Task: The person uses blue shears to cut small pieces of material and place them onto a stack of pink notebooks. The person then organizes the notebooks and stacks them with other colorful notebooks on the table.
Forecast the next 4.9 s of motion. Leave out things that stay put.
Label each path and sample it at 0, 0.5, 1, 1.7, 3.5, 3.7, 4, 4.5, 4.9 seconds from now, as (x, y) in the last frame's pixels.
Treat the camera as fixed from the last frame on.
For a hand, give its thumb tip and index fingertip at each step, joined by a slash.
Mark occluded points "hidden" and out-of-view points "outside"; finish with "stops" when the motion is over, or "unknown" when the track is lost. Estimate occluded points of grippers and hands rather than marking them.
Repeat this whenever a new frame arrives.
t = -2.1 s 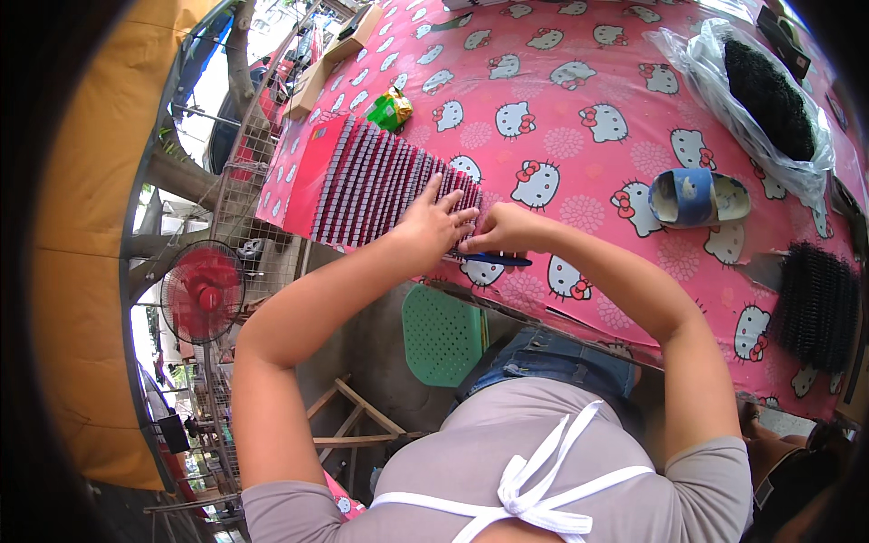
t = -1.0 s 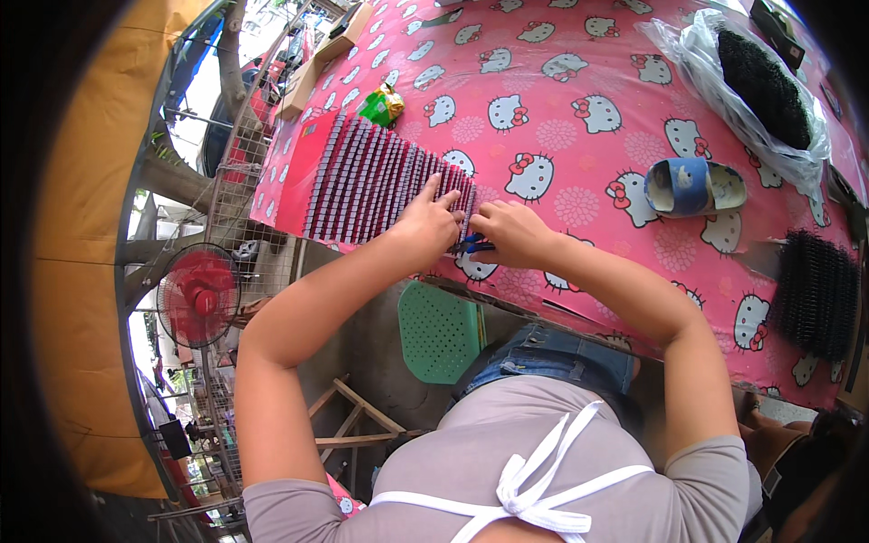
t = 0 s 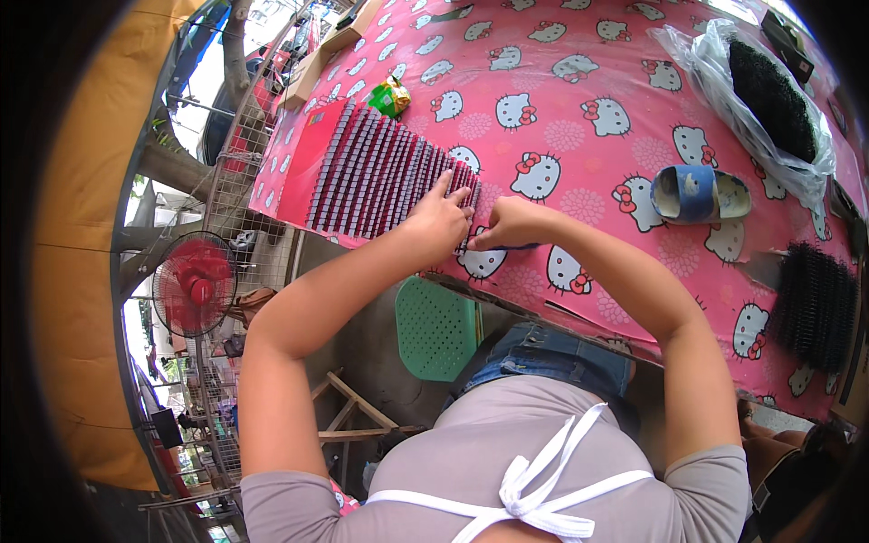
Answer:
stack of pink spiral notebooks: (371, 175) (371, 175) (371, 175) (371, 175) (432, 158) (438, 153) (457, 157) (448, 136) (416, 130)
blue-handled shears: (492, 247) (479, 246) (478, 246) (495, 258) (565, 266) stops
left hand: (446, 241)/(462, 223) (448, 246)/(463, 229) (451, 250)/(470, 230) (460, 246)/(468, 230) (447, 216)/(470, 198) (466, 213)/(488, 196) (411, 197)/(425, 187) (487, 225)/(492, 206) (374, 199)/(400, 178)
right hand: (479, 251)/(499, 239) (489, 259)/(487, 226) (478, 263)/(497, 239) (477, 259)/(485, 237) (490, 156)/(485, 171) (501, 144)/(495, 157) (541, 152)/(541, 176) (504, 127)/(494, 139) (538, 117)/(541, 99)

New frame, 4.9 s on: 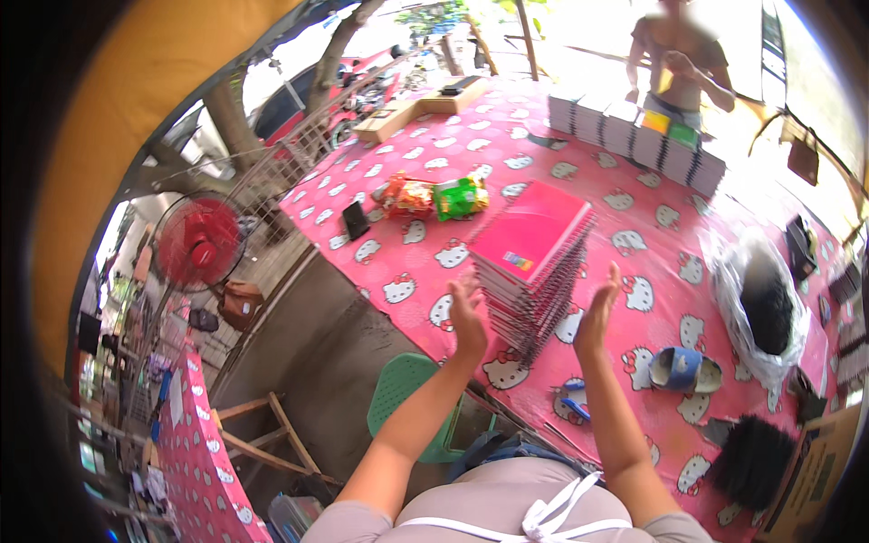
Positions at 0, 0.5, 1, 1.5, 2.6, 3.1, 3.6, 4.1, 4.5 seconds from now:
blue-handled shears: (574, 398) (574, 398) (612, 391) (594, 315) (590, 314) (599, 315) (579, 315) stops
left hand: (449, 283)/(472, 273) (464, 274)/(472, 269) (540, 282)/(515, 261) (539, 299)/(524, 286) (532, 299)/(516, 297) (538, 297)/(518, 283) (534, 302)/(519, 296) (535, 302)/(516, 292) (530, 302)/(511, 283)
right hand: (608, 283)/(608, 263) (569, 376)/(597, 337) (598, 400)/(614, 375) (577, 326)/(595, 287) (563, 319)/(614, 290) (574, 321)/(621, 293) (556, 323)/(607, 310) (558, 322)/(604, 307) (558, 322)/(604, 302)

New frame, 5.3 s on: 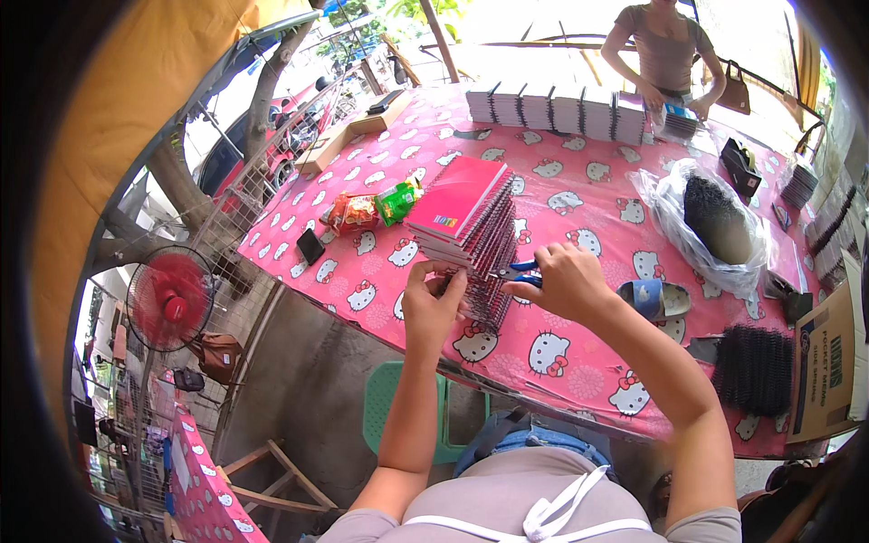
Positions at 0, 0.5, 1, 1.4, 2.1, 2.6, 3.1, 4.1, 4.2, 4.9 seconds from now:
blue-handled shears: (519, 273) (520, 275) (522, 276) (524, 286) (511, 295) (512, 301) (519, 307) (520, 301) (516, 301) (519, 317)
bunch of black coil offcuts: (437, 285) (442, 289) (452, 293) (447, 297) (453, 305) (450, 307) (451, 312) (458, 313) (460, 313) (456, 319)
left hand: (467, 272)/(447, 268) (470, 281)/(454, 274) (479, 286)/(461, 277) (472, 291)/(454, 285) (476, 301)/(457, 290) (473, 304)/(453, 294) (477, 308)/(457, 301) (480, 309)/(459, 301) stops
right hand: (504, 287)/(545, 263) (505, 283)/(540, 262) (508, 290)/(541, 255) (509, 298)/(543, 277) (502, 311)/(536, 297) (504, 320)/(540, 304) (509, 322)/(543, 299) (509, 316)/(539, 290) (507, 315)/(534, 289) (511, 337)/(545, 322)

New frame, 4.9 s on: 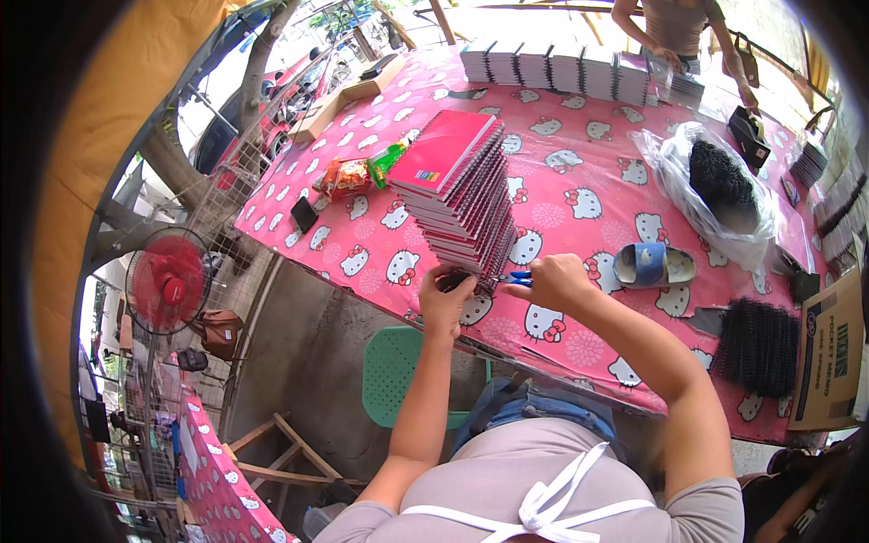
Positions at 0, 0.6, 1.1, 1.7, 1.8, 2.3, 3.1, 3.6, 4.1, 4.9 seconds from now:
blue-handled shears: (517, 278) (514, 271) (516, 279) (518, 276) (512, 279) (510, 283) (513, 281) (514, 282) (514, 282) (603, 279)
bunch of black coil offcuts: (451, 281) (457, 285) (449, 286) (460, 288) (462, 289) (461, 291) (467, 293) (470, 291) (472, 296) (525, 312)
left hand: (478, 277)/(452, 268) (484, 283)/(457, 271) (476, 282)/(452, 273) (484, 285)/(461, 276) (486, 287)/(462, 277) (484, 288)/(461, 277) (482, 293)/(456, 279) (491, 293)/(462, 282) (486, 297)/(462, 279) (540, 321)/(533, 301)
right hand: (508, 300)/(545, 284) (505, 289)/(537, 259) (509, 293)/(543, 284) (507, 283)/(536, 263) (504, 288)/(533, 275) (503, 300)/(530, 282) (511, 295)/(533, 267) (512, 291)/(535, 273) (517, 295)/(533, 261) (593, 284)/(601, 301)

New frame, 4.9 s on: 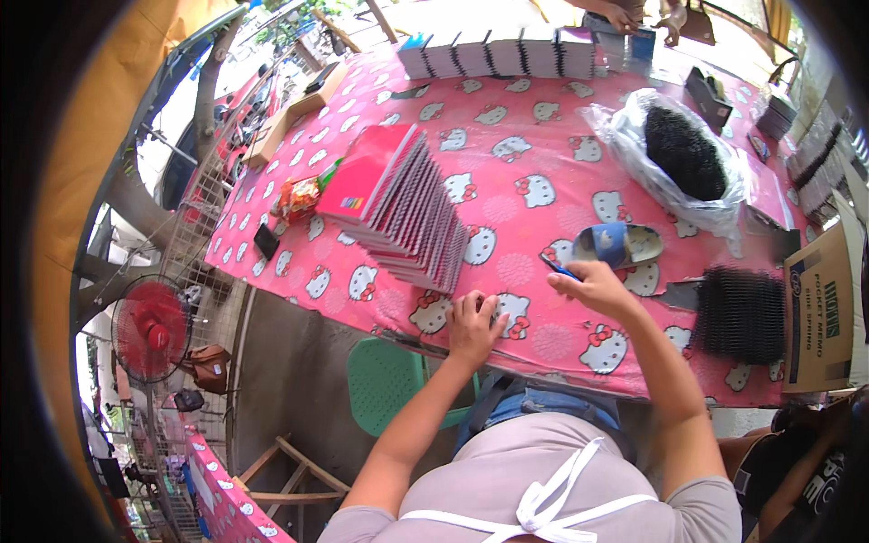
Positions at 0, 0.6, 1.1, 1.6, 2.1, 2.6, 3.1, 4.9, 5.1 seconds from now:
blue-handled shears: (559, 269) (622, 320) (624, 320) (491, 256) (438, 245) (440, 235) (442, 239) (443, 263) (434, 244)
bunch of black coil offcuts: (487, 311) (613, 168) hidden hidden hidden hidden hidden hidden hidden
left hand: (504, 317)/(494, 299) (606, 134)/(613, 154) (665, 151)/(661, 146) (436, 181)/(424, 132) (430, 174)/(437, 133) (418, 183)/(429, 133) (409, 201)/(436, 138) (380, 240)/(409, 229) (378, 242)/(406, 231)
right hand: (548, 277)/(562, 290) (636, 298)/(602, 323) (646, 297)/(601, 320) (483, 275)/(486, 247) (432, 232)/(436, 237) (429, 248)/(438, 224) (431, 259)/(439, 232) (434, 243)/(445, 250) (435, 256)/(441, 216)

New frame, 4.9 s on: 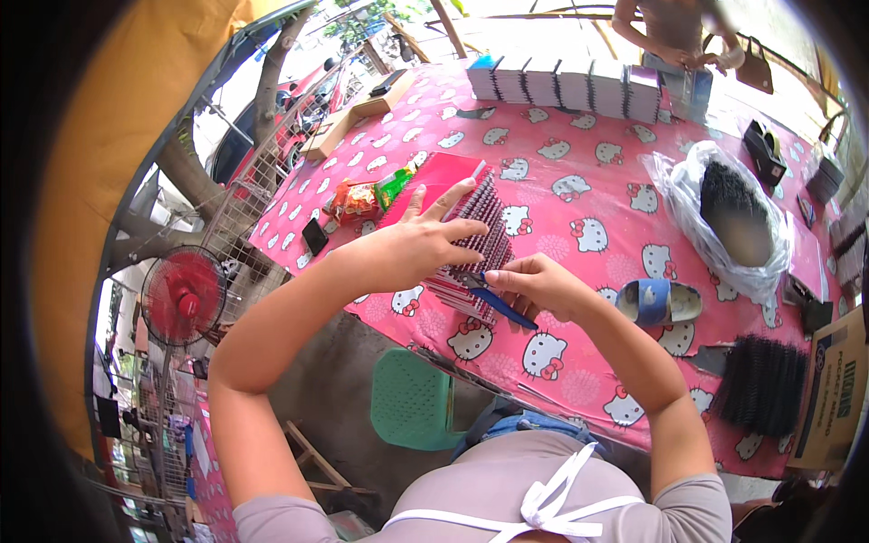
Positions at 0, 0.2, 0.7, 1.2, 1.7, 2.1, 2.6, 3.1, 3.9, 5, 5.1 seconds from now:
blue-handled shears: (494, 299) (490, 281) (501, 285) (504, 287) (504, 303) (496, 290) (500, 294) (501, 298) (500, 298) (506, 305) (500, 307)
left hand: (437, 267)/(467, 261) (435, 269)/(464, 262) (433, 265)/(462, 262) (449, 260)/(494, 261) (444, 265)/(474, 257) (441, 265)/(473, 260) (450, 276)/(474, 266) (454, 280)/(475, 271) (453, 277)/(482, 268) (450, 292)/(487, 276) (450, 293)/(487, 276)
right hand: (490, 279)/(498, 286) (488, 292)/(501, 254) (500, 305)/(507, 267) (499, 306)/(508, 270) (492, 278)/(504, 298) (491, 300)/(503, 273) (499, 312)/(507, 272) (495, 314)/(506, 287) (497, 314)/(509, 283) (504, 319)/(514, 285) (497, 319)/(508, 291)

